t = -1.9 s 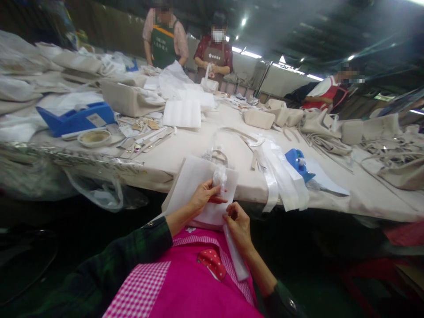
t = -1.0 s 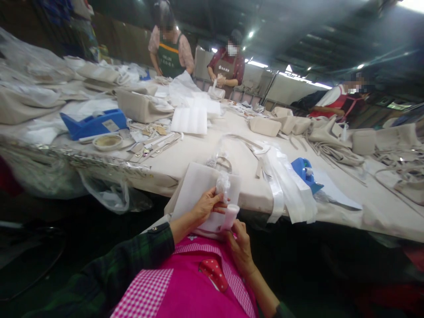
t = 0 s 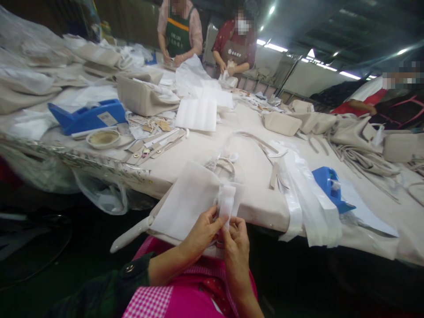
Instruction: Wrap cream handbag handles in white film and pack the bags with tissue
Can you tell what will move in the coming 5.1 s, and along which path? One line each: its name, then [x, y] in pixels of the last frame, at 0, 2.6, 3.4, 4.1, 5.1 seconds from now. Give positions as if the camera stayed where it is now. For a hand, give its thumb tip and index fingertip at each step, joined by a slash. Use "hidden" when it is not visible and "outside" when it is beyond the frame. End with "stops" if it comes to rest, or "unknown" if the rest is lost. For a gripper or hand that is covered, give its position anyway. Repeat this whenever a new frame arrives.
strip of clear tape: hidden [263, 173] [234, 218] [230, 219] [218, 217]
right hand: [223, 221]/[227, 222] [270, 184]/[272, 189] [238, 216]/[242, 222] [234, 217]/[229, 220] [226, 210]/[222, 219]

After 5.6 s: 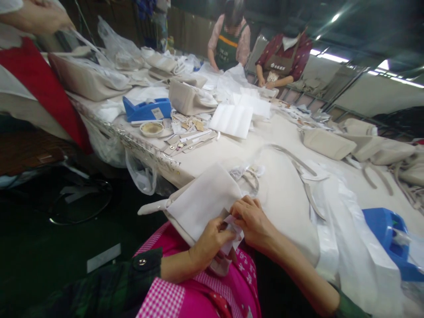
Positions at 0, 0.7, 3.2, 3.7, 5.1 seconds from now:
strip of clear tape: hidden hidden outside hidden [236, 225]
right hand: [241, 222]/[237, 222] [233, 218]/[227, 215] outside unknown

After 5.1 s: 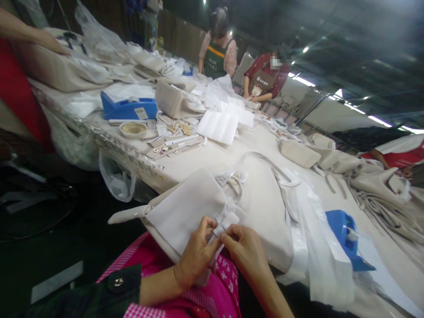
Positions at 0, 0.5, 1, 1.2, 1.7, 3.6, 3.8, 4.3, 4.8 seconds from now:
cream handbag with white wrapping: [192, 219] [195, 220] [197, 217] [197, 216] [198, 219] [230, 210] [237, 207] [234, 204] [229, 213]
strip of clear tape: [219, 232] [228, 238] [224, 231] [223, 230] [223, 228] hidden hidden hidden hidden
left hand: [224, 235]/[218, 231] [227, 236]/[219, 232] [223, 235]/[219, 229] [224, 235]/[220, 227] [223, 230]/[223, 226] [242, 177]/[241, 174] [251, 179]/[244, 177] [252, 172]/[246, 171] [246, 173]/[243, 172]
right hand: [224, 235]/[224, 247] [238, 251]/[238, 246] [227, 235]/[230, 230] [225, 230]/[230, 224] [223, 231]/[233, 215] [282, 217]/[274, 214] [273, 189]/[267, 185] [252, 153]/[240, 158] [281, 117]/[281, 110]

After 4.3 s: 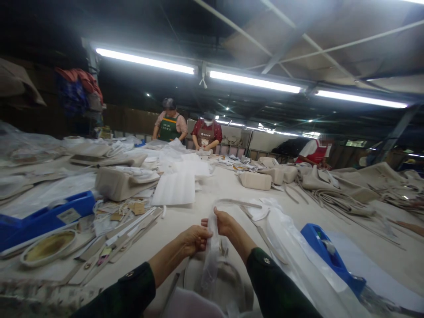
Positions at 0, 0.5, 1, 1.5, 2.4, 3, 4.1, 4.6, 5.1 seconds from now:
cream handbag with white wrapping: [212, 292] outside outside outside outside outside outside outside outside
left hand: [215, 235]/[210, 235] [209, 240]/[208, 238] [208, 243]/[204, 241] [184, 242]/[206, 261] [201, 270]/[212, 278] outside [188, 245]/[191, 244] [190, 233]/[193, 233] [192, 245]/[199, 236]
right hand: [212, 208]/[203, 219] [216, 174]/[213, 169] [231, 137]/[228, 126] [219, 206]/[201, 203] [203, 211]/[191, 219] [215, 205]/[212, 201] [176, 311]/[174, 287] [200, 284]/[195, 279] [204, 246]/[201, 255]

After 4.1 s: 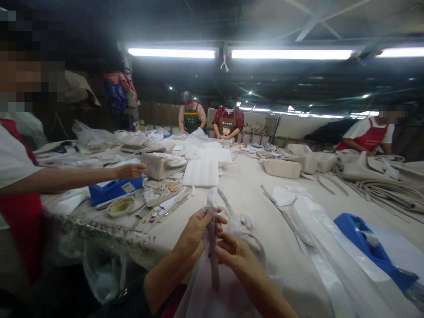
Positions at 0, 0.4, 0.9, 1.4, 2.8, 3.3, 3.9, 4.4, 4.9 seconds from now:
cream handbag with white wrapping: [225, 278] [227, 268] [231, 274] [231, 287] [240, 260] [245, 258] [237, 292] [241, 280] [234, 290]
left hand: [218, 209]/[219, 211] [219, 199]/[221, 202] [222, 208]/[226, 204] [229, 217]/[234, 214] unknown
right hand: [211, 251]/[207, 239] [228, 239]/[224, 236] [230, 213]/[228, 220] [233, 224]/[228, 232] [220, 248]/[226, 246] [219, 248]/[222, 249] [226, 255]/[227, 261] [226, 263]/[222, 264] [213, 303]/[212, 284]

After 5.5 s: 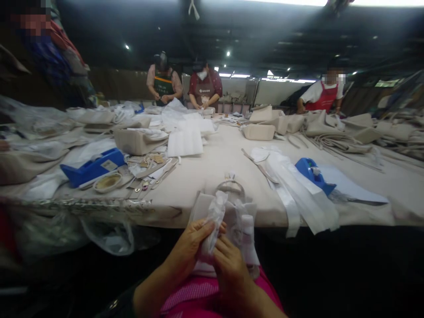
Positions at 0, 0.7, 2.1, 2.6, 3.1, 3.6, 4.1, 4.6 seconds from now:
cream handbag with white wrapping: [224, 234] [223, 231] [222, 232] [220, 234] [221, 235] [217, 238] [214, 242] [221, 242]
left hand: [216, 222]/[223, 228] [219, 216]/[223, 219] [214, 219]/[214, 222] [219, 222]/[221, 218] [218, 222]/[219, 221] [218, 219]/[217, 221] stops
right hand: [213, 255]/[197, 250] [205, 248]/[203, 235] [212, 230]/[209, 221] [216, 229]/[211, 223] [171, 276]/[163, 266] [161, 297]/[162, 292] [186, 266]/[182, 266] [212, 277]/[208, 265]

